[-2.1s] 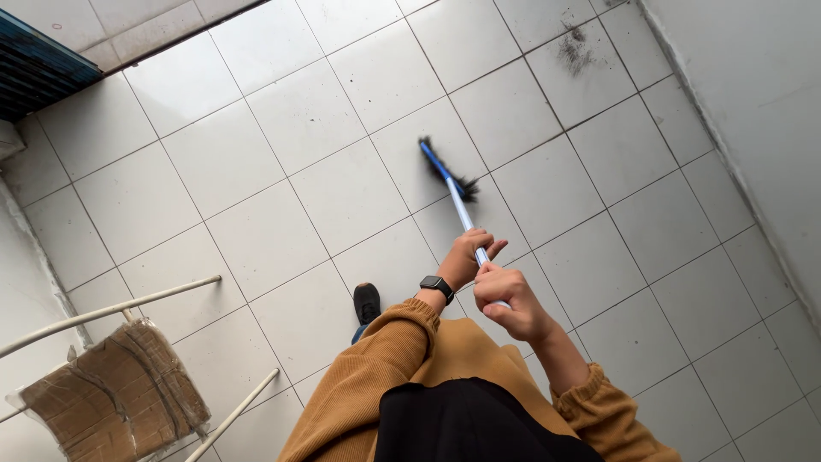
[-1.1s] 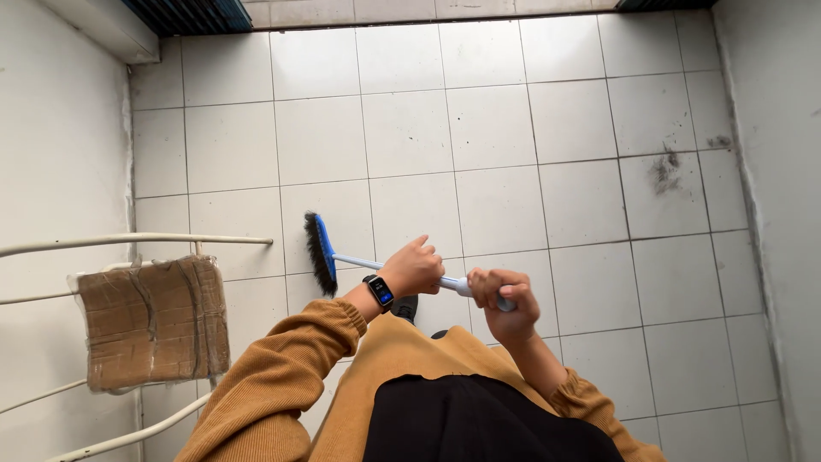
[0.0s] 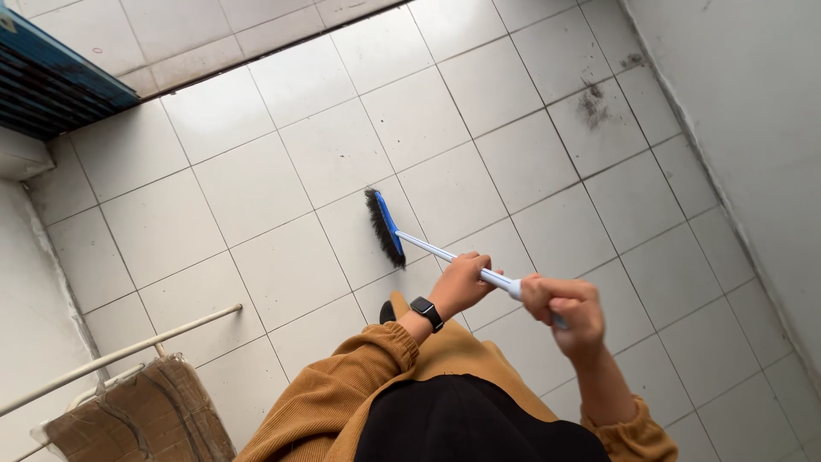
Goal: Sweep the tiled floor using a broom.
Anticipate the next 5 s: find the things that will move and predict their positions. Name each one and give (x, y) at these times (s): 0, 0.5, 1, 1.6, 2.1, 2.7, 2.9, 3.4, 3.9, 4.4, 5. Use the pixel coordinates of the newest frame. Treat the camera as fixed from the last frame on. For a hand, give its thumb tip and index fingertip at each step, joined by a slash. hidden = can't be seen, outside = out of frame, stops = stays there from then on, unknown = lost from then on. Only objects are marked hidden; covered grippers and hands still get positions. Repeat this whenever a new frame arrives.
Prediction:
blue broom with black bristles: (413, 240) (657, 395) (644, 370) (781, 381) (693, 303) (818, 297) outside (816, 243) outside outside outside
left hand: (502, 276)/(484, 277) (676, 447)/(673, 436) (606, 393)/(611, 387) (741, 438)/(728, 433) (646, 335)/(644, 334) (765, 342)/(755, 338) (769, 365)/(765, 367) (758, 281)/(743, 279) outside outside outside
right hand: (558, 301)/(557, 316) outside (675, 440)/(666, 442) outside (707, 348)/(701, 353) outside outside/(820, 352) outside outside outside outside

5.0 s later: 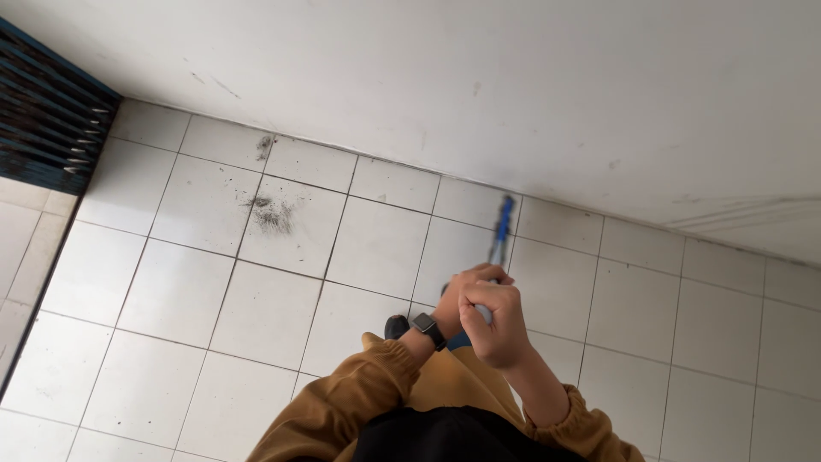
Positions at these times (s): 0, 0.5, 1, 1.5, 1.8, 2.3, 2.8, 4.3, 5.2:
blue broom with black bristles: (496, 243) (443, 186) (346, 196) (329, 415) outside (272, 324) outside outside outside
left hand: (502, 292)/(504, 282) (447, 223)/(448, 219) (399, 202)/(395, 195) (394, 312)/(385, 315) (374, 368)/(375, 373) (328, 281)/(333, 288) (312, 397)/(317, 398) (258, 427)/(265, 428) outside
right hand: (469, 309)/(472, 319) (420, 224)/(428, 225) (407, 205)/(415, 208) (395, 297)/(407, 306) (346, 374)/(372, 373) (335, 348)/(342, 331) (274, 420)/(297, 397) outside outside

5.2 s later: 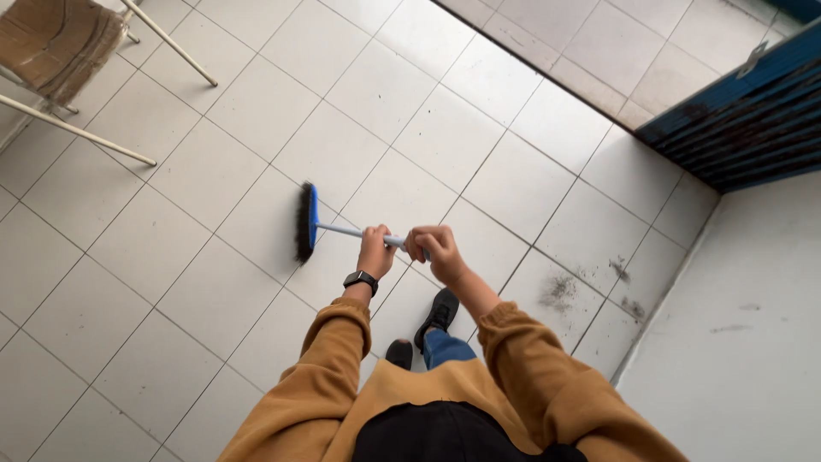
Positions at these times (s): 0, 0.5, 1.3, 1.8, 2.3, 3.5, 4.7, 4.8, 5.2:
blue broom with black bristles: (333, 228) (502, 219) (374, 177) (450, 136) (311, 70) outside outside outside outside
left hand: (398, 241)/(392, 238) (536, 258)/(532, 253) (410, 215)/(412, 214) (491, 187)/(484, 187) (376, 120)/(375, 115) (388, 80)/(387, 75) (471, 44)/(463, 48) (453, 27)/(446, 30) (410, 40)/(405, 42)
right hand: (419, 240)/(422, 260) (559, 260)/(563, 277) (429, 213)/(433, 223) (493, 170)/(492, 188) (399, 76)/(402, 94) (407, 28)/(405, 52) outside outside (417, 11)/(415, 16)

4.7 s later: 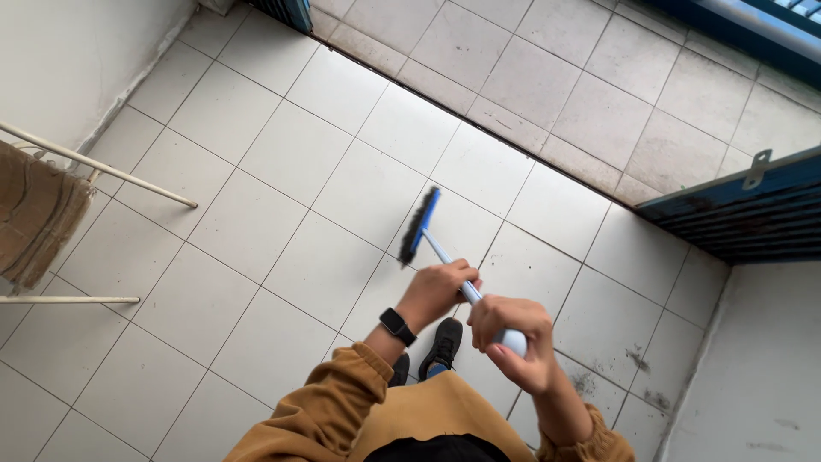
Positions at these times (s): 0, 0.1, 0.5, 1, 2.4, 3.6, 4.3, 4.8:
blue broom with black bristles: (434, 244) (410, 218) (373, 176) (525, 227) (512, 141) (580, 170) (562, 172) (589, 212)
left hand: (478, 285)/(470, 286) (455, 255)/(447, 257) (402, 211)/(396, 213) (552, 267)/(541, 272) (544, 194)/(532, 199) (575, 244)/(569, 240) (544, 251)/(543, 245) (585, 299)/(576, 294)
right hand: (490, 353)/(491, 349) (478, 301)/(479, 308) (412, 229)/(409, 233) (569, 284)/(567, 291) (565, 176)/(561, 191) (608, 219)/(599, 232) (600, 246)/(586, 252) (660, 348)/(645, 357)

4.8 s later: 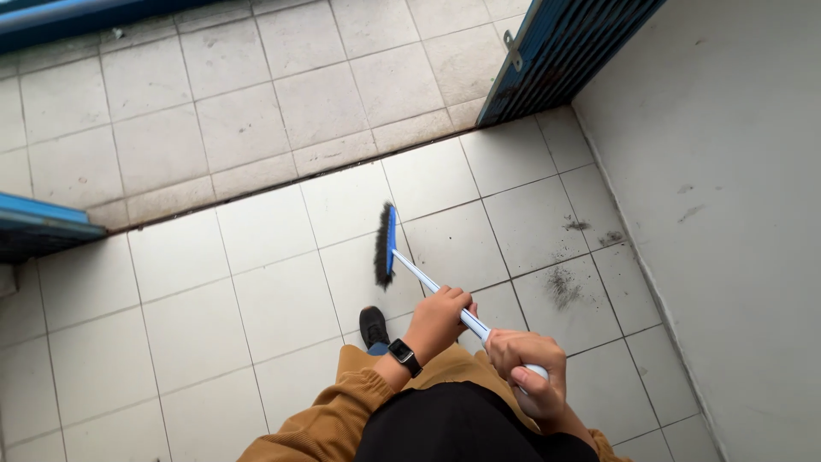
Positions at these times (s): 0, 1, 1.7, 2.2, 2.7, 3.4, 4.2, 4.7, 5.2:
blue broom with black bristles: (410, 266) (431, 341) outside outside outside outside outside outside outside
left hand: (474, 309)/(466, 310) (479, 356)/(475, 357) outside (477, 460)/outside outside outside outside outside outside
right hand: (518, 376)/(522, 375) (499, 439)/(509, 434) outside outside outside outside outside outside outside

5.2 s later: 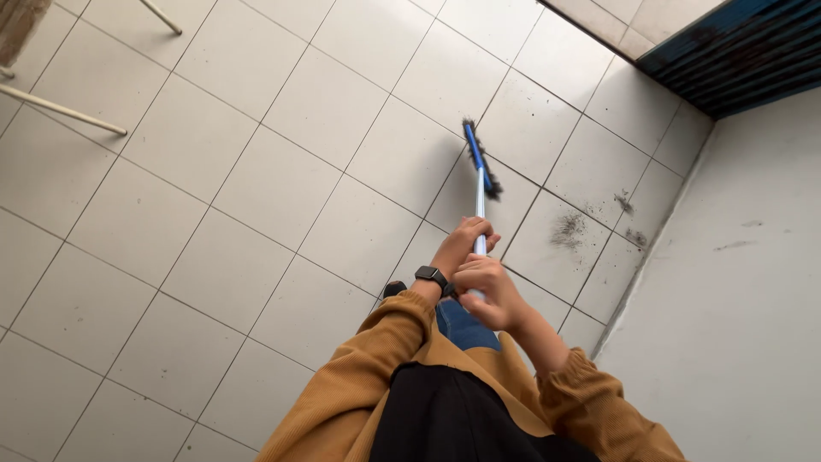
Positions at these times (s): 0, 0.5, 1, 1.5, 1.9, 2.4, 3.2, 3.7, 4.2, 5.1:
blue broom with black bristles: (480, 190) (342, 321) (414, 322) (570, 311) (471, 451) outside outside outside (529, 405) outside
left hand: (496, 238)/(486, 240) (420, 303)/(409, 308) (456, 315)/(451, 321) (580, 332)/(576, 335) (528, 437)/(521, 440) (453, 459)/outside outside outside (564, 419)/(555, 422) outside
right hand: (467, 302)/(473, 296) (482, 312)/(478, 335) (503, 364)/(503, 371) (617, 422)/(617, 419) outside outside outside outside outside outside

